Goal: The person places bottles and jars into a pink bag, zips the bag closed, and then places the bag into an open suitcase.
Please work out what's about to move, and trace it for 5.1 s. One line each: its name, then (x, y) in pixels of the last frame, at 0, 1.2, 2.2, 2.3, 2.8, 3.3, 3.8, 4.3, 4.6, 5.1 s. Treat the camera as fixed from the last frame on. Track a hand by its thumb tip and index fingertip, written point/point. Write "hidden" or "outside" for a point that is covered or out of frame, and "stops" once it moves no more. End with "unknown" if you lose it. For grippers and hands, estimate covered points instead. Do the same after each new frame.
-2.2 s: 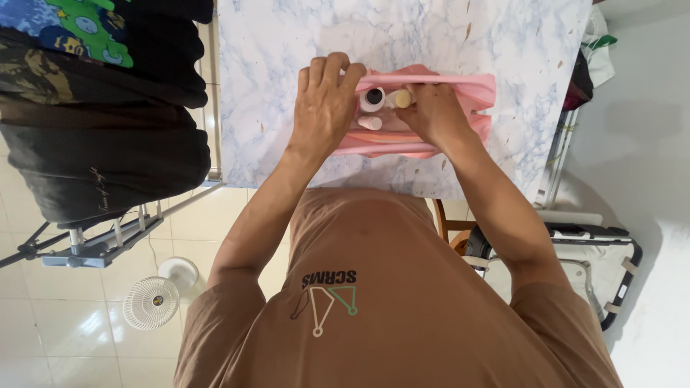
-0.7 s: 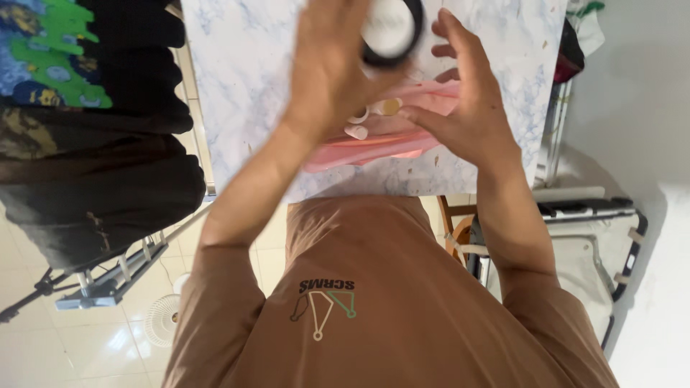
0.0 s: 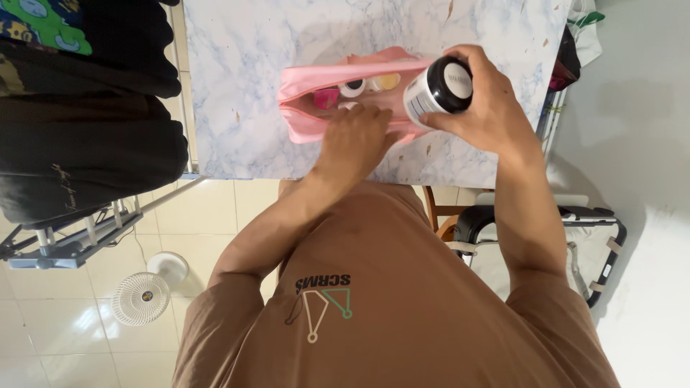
pink wash bag: (361, 97) (377, 106) (380, 98) (381, 97) (377, 100) stops
white jar with black lid: (439, 89) (385, 108) (397, 105) (397, 105) (397, 105) (397, 105) (397, 105) hidden hidden hidden
left hand: (390, 134)/(382, 124) (331, 104)/(330, 98) (281, 80)/(278, 60) (284, 78)/(275, 51) (292, 90)/(264, 53) (394, 128)/(388, 127) (404, 123)/(403, 109) (422, 120)/(420, 104) (455, 123)/(461, 105) (470, 114)/(466, 111)
right hand: (423, 118)/(449, 54) (402, 121)/(396, 100) (494, 82)/(496, 70) (485, 94)/(476, 84) (457, 109)/(450, 96) (472, 103)/(460, 98) (477, 102)/(470, 107) (486, 102)/(481, 108) (486, 103)/(485, 111) (490, 106)/(485, 111)

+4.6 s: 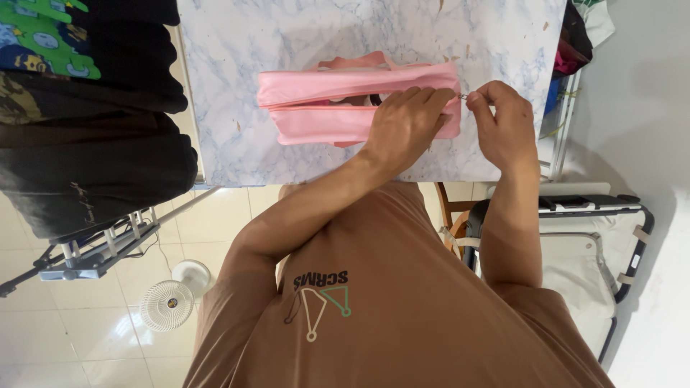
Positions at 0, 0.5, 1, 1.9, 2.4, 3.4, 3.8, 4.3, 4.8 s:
left hand: (441, 117)/(445, 99) (456, 107)/(451, 104) (453, 93)/(443, 98) (434, 96)/(422, 105) (397, 93)/(392, 102) (361, 103)/(350, 113) (339, 105)/(329, 116) (303, 101)/(293, 115) (259, 95)/(253, 112)
right hand: (473, 95)/(474, 102) (476, 97)/(472, 102) (456, 105)/(457, 89) (448, 104)/(451, 92) (463, 100)/(462, 90) (400, 103)/(404, 98) (357, 112)/(356, 101) (331, 112)/(331, 99) (321, 104)/(322, 101)

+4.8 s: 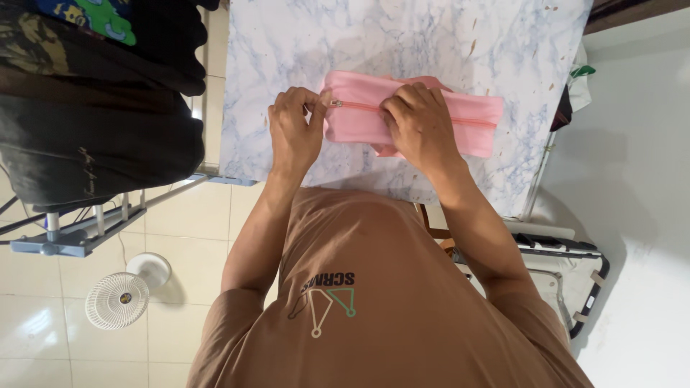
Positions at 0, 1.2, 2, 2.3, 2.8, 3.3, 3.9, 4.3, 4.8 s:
pink wash bag: (413, 114) (433, 115) (431, 117) (425, 111) (425, 118) (425, 125) stops
left hand: (330, 95)/(318, 109) (337, 81)/(333, 94) (312, 75)/(316, 74) (352, 40)/(344, 69) (421, 66)/(388, 73) (409, 79)/(394, 80) (409, 87)/(393, 88) stops
right hand: (384, 114)/(386, 111) (368, 95)/(371, 86) (401, 86)/(405, 76) (488, 79)/(491, 87) (478, 72)/(475, 71) (478, 84)/(473, 80) (478, 89)/(473, 86) (473, 89)/(470, 86) (473, 91)/(469, 87)

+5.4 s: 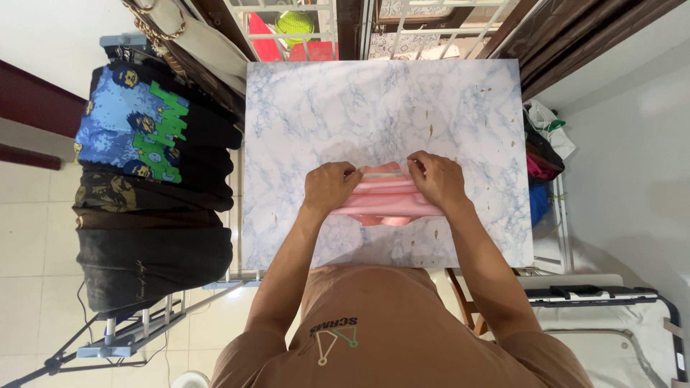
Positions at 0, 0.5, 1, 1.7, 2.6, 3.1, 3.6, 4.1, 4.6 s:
left hand: (360, 171)/(353, 175) (360, 171)/(353, 174) (361, 170)/(353, 173) (360, 170)/(353, 173) (380, 162)/(380, 125) (392, 189)/(402, 173) (400, 237)/(410, 201) (405, 204)/(414, 175) (380, 201)/(380, 177)
right hand: (412, 162)/(411, 162) (411, 162)/(411, 160) (412, 162)/(410, 160) (412, 161)/(412, 160) (398, 171)/(404, 132) (398, 226)/(401, 216) (411, 236)/(404, 194) (410, 204)/(416, 181) (415, 193)/(422, 202)

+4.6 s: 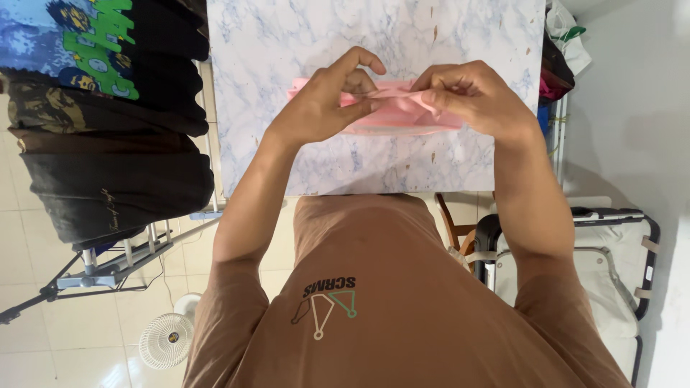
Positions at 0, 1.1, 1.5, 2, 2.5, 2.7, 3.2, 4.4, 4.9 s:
pink wash bag: (379, 108) (386, 76) (415, 89) (477, 130) (513, 229) (526, 289) outside outside outside
left hand: (378, 105)/(379, 73) (307, 101)/(334, 101) (361, 83)/(407, 86) (449, 137)/(479, 140) (502, 221)/(525, 234) (524, 260)/(546, 275) (537, 339)/(544, 357) outside/(584, 387) outside/(573, 386)
right hand: (422, 96)/(429, 108) (429, 36)/(432, 28) (510, 32)/(512, 37) (557, 187)/(557, 176) (600, 334)/(602, 324) (579, 374)/(576, 357) outside outside outside

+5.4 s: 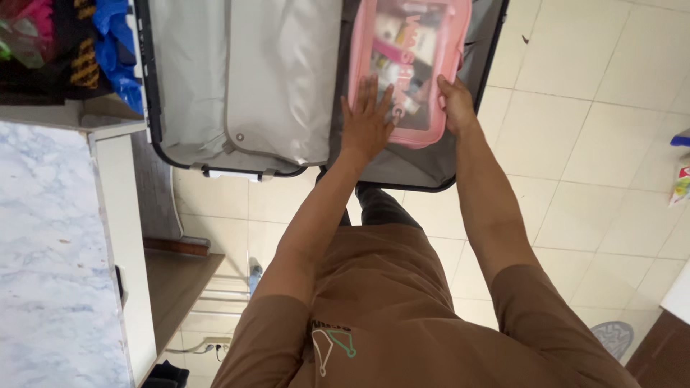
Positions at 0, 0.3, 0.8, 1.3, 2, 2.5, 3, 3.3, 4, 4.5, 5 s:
left hand: (394, 122)/(390, 85) (396, 119)/(388, 85) (396, 123)/(383, 91) (370, 108)/(347, 83) (360, 110)/(342, 91) (380, 120)/(369, 92) (395, 123)/(372, 86) (402, 131)/(374, 89) (294, 139)/(276, 134) (274, 142)/(244, 146) (240, 130)/(243, 129)
right hand: (441, 75)/(435, 69) (437, 76)/(453, 67) (433, 80)/(454, 64) (433, 92)/(443, 64) (426, 93)/(444, 63) (366, 97)/(362, 70) (373, 39)/(381, 1) (399, 89)/(413, 61) (408, 159)/(415, 127) (414, 173)/(417, 143) (415, 174)/(416, 145)

